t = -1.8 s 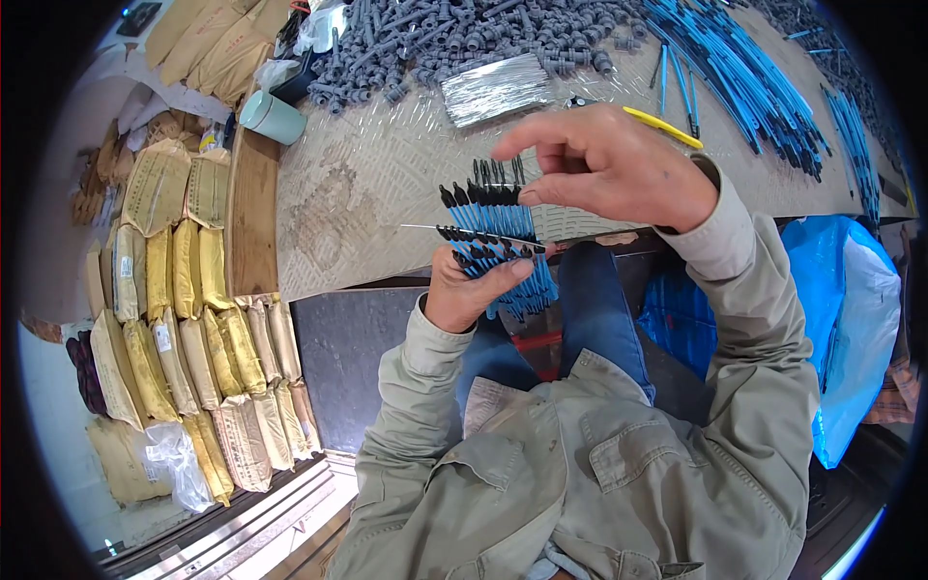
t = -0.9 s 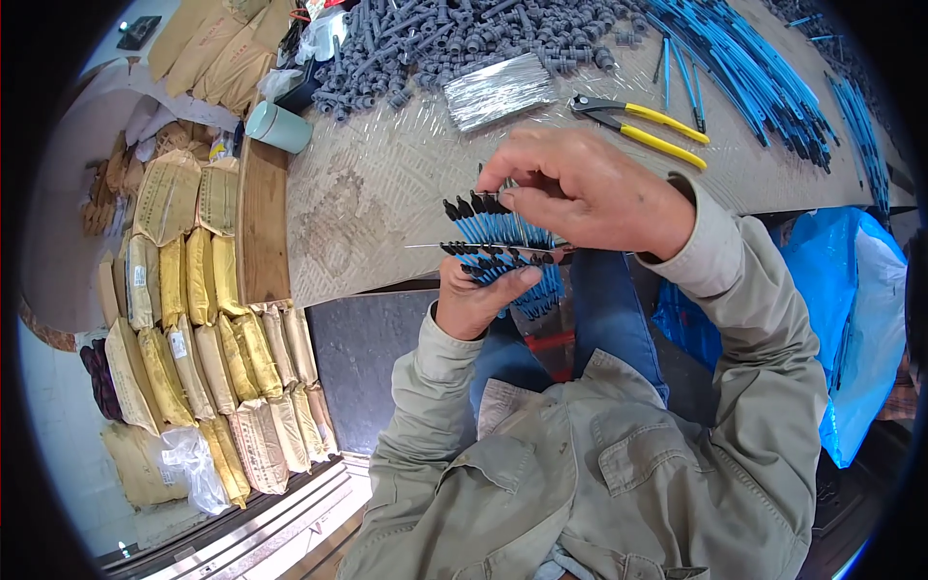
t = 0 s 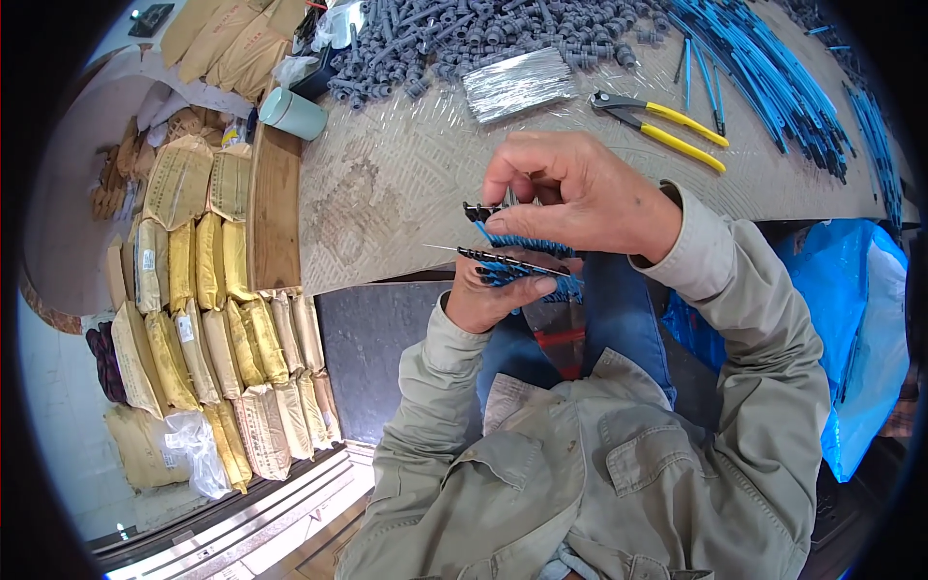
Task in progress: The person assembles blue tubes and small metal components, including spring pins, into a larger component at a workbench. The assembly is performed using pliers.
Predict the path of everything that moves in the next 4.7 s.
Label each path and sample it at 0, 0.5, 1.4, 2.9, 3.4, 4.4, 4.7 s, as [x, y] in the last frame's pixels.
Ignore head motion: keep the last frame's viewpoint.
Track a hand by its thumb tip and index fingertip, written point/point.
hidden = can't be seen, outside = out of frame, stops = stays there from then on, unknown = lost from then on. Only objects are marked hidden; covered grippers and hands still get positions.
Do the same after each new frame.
bundle of blue ribs with black joints: [519, 254] [513, 260] [499, 276] [506, 272] [514, 325] [519, 307] [520, 312]
left hand: [550, 284]/[551, 238] [548, 294]/[551, 252] [542, 309]/[546, 283] [531, 317]/[550, 284] [520, 406]/[538, 351] [483, 305]/[515, 244] [496, 308]/[526, 255]
right hand: [500, 231]/[491, 207] [503, 226]/[493, 207] [493, 237]/[479, 224] [520, 254]/[478, 215] [523, 296]/[488, 271] [479, 114]/[467, 98] [498, 94]/[505, 90]

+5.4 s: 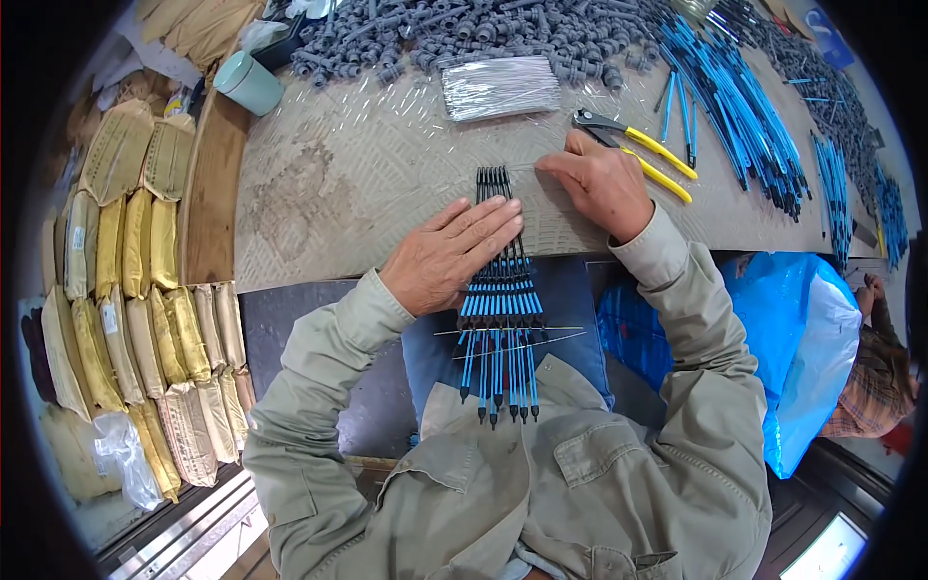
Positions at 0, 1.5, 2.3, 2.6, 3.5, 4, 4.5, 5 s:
bundle of blue ribs with black joints: [500, 290] hidden [498, 285] [498, 295] [494, 332] [492, 338] [472, 385] [511, 347]
thin metal wire: [525, 165] [517, 167] [503, 163] [487, 172] [473, 204] [470, 233] [444, 292] hidden
right hand: [557, 172]/[545, 165] [551, 167]/[544, 163] [529, 166]/[526, 162] [521, 172]/[517, 169] [545, 220]/[543, 204] [528, 249]/[516, 208] [497, 448]/[484, 444] [539, 399]/[516, 394]

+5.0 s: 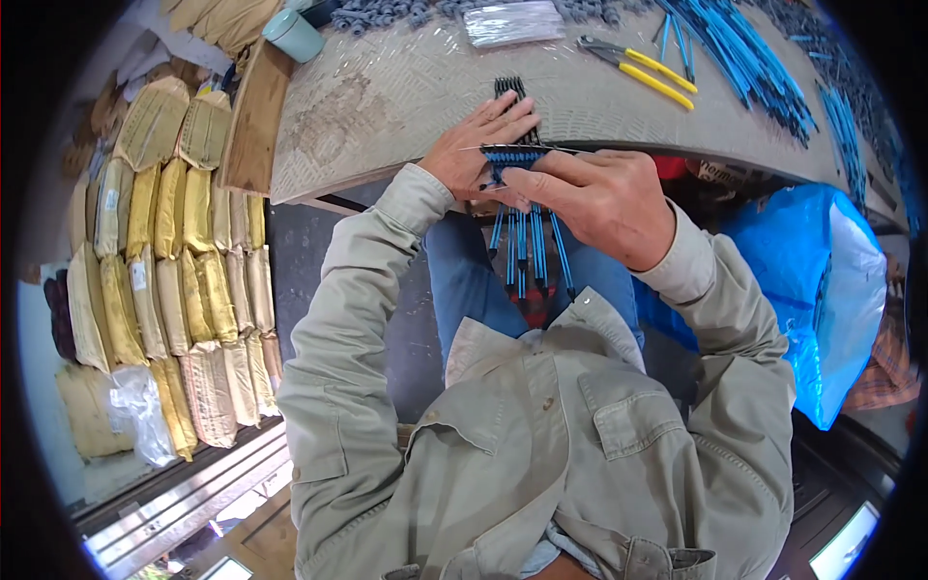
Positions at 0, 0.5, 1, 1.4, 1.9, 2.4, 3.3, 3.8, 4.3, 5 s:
bundle of blue ribs with black joints: [519, 174] [538, 155] [517, 214] [498, 185] [503, 154] [613, 213] [591, 233] [590, 233] [593, 245] [596, 226]
gray plastic notched hub: hidden hidden hidden hidden hidden hidden hidden [518, 171] [549, 188] [559, 170]
left hand: [519, 198]/[537, 121] [525, 164]/[549, 108] [518, 173]/[524, 119] [524, 173]/[509, 128] [519, 167]/[513, 116] [612, 238]/[617, 184] [414, 29]/[411, 13] [494, 165]/[514, 156] [528, 177]/[541, 162] [563, 195]/[549, 151]
right hand: [545, 199]/[517, 175] [548, 190]/[528, 162] [497, 164]/[496, 148] [491, 113]/[481, 95] [491, 150]/[484, 120] [576, 169]/[554, 150] [575, 209]/[560, 209] [573, 228]/[555, 225] [575, 233]/[559, 217] [581, 217]/[567, 206]

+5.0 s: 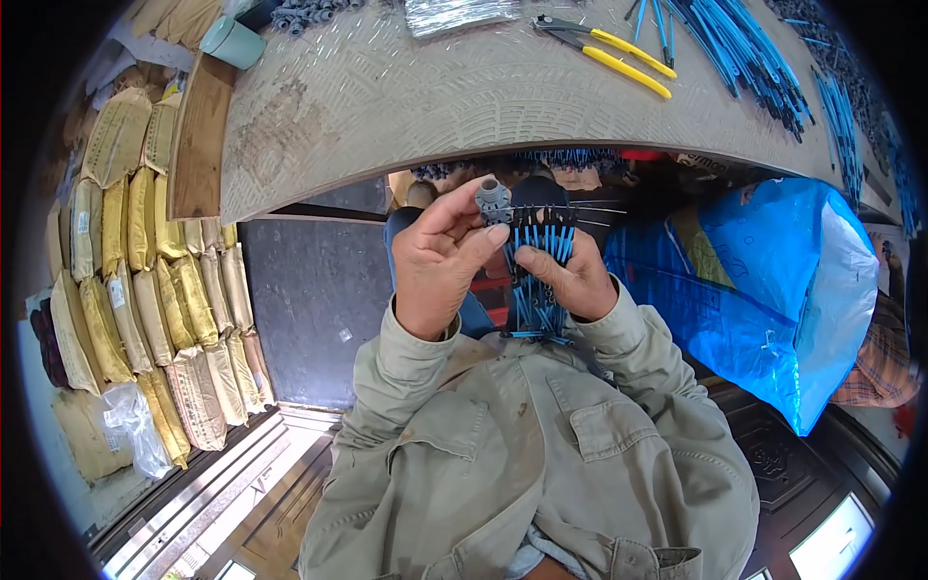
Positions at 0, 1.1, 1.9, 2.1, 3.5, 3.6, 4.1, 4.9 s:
bundle of blue ribs with black joints: [539, 267] [547, 276] [540, 289] [547, 289] [546, 291] [541, 292] [533, 298] [520, 320]
gray plastic notched hub: [494, 202] [501, 216] [500, 235] [503, 231] [500, 249] [497, 249] [492, 258] [479, 293]
left hand: [499, 234]/[483, 178] [513, 243]/[496, 196] [509, 261]/[497, 212] [512, 257]/[501, 212] [484, 265]/[498, 218] [481, 267]/[499, 221] [480, 280]/[496, 237] [459, 309]/[498, 274]
right hand: [521, 258]/[507, 242] [520, 275]/[511, 245] [612, 242]/[581, 212] [592, 249]/[585, 192] [523, 283]/[533, 273] [519, 286]/[526, 268] [519, 290]/[523, 246] [511, 305]/[508, 289]

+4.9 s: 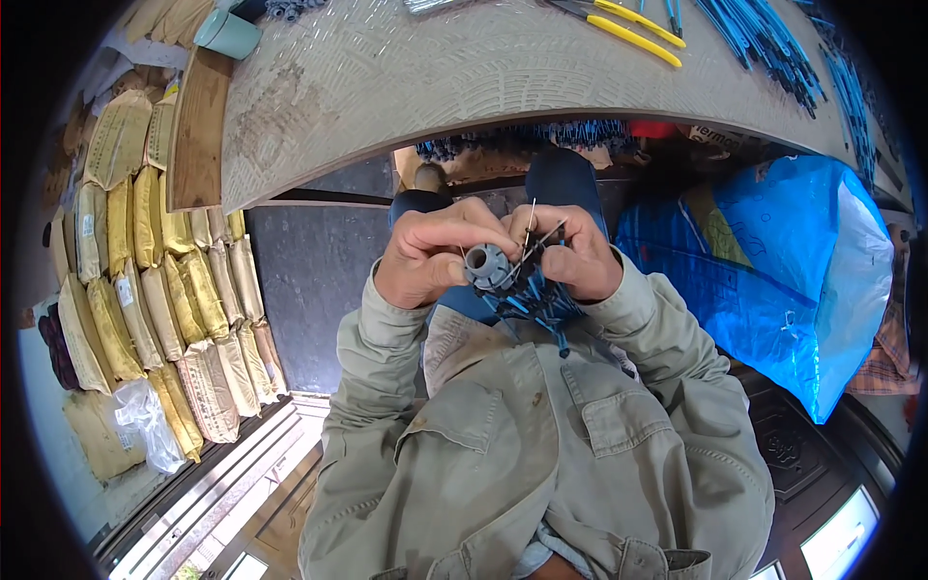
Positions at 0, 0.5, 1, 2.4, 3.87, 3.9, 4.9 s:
bundle of blue ribs with black joints: [531, 294] [516, 319] [511, 329] [549, 346] [536, 228] [534, 228] [529, 255]
gray plastic notched hub: [486, 265] [479, 296] [475, 300] [518, 318] [483, 188] [483, 189] [470, 201]
left hand: [463, 282]/[506, 245] [456, 306]/[478, 266] [447, 315]/[481, 283] [519, 372]/[550, 307] [493, 207]/[476, 168] [492, 207]/[477, 167] [483, 225]/[465, 185]
right hand: [520, 278]/[517, 262] [509, 322]/[510, 283] [503, 330]/[512, 292] [534, 353]/[553, 315] [531, 217]/[527, 199] [529, 218]/[524, 202] [506, 249]/[512, 208]

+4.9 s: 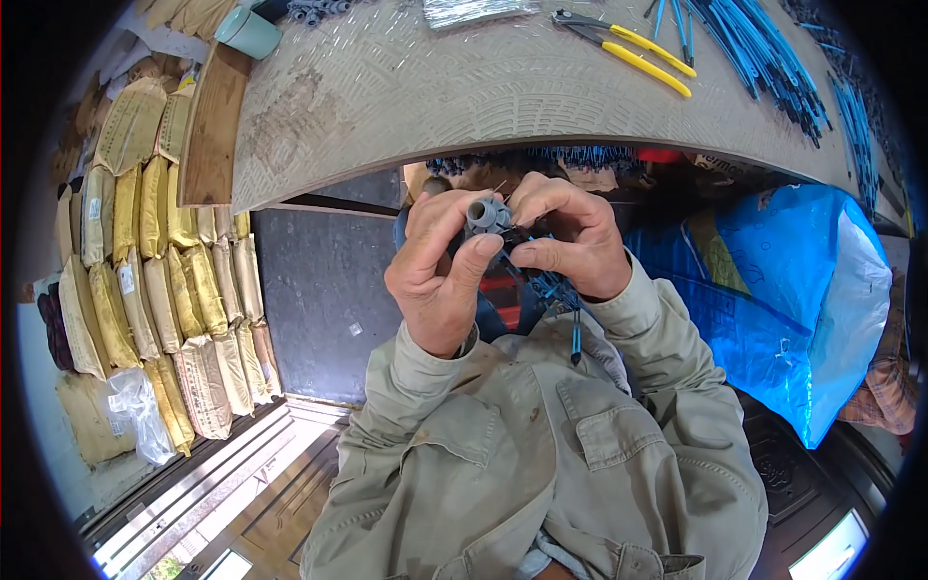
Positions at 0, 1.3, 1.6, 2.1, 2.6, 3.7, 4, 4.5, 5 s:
bundle of blue ribs with black joints: [539, 273] [525, 238] [527, 235] [512, 236] [530, 240] [521, 257] [506, 260] [490, 259] [494, 255]
gray plastic notched hub: [486, 217] [448, 201] [457, 197] [455, 196] [474, 170] [461, 173] [460, 175] [450, 178] [433, 175]
left hand: [497, 241]/[482, 202] [462, 215]/[446, 179] [471, 207]/[454, 174] [465, 203]/[454, 180] [493, 178]/[469, 157] [483, 180]/[461, 172] [483, 184]/[461, 175] [475, 186]/[454, 178] [454, 179]/[439, 171]
right hand: [518, 266]/[526, 227] [517, 270]/[536, 215] [529, 256]/[537, 213] [526, 254]/[524, 214] [520, 298]/[547, 199] [538, 263]/[548, 235] [509, 251]/[523, 219] [530, 313]/[521, 296] [552, 359]/[531, 323]

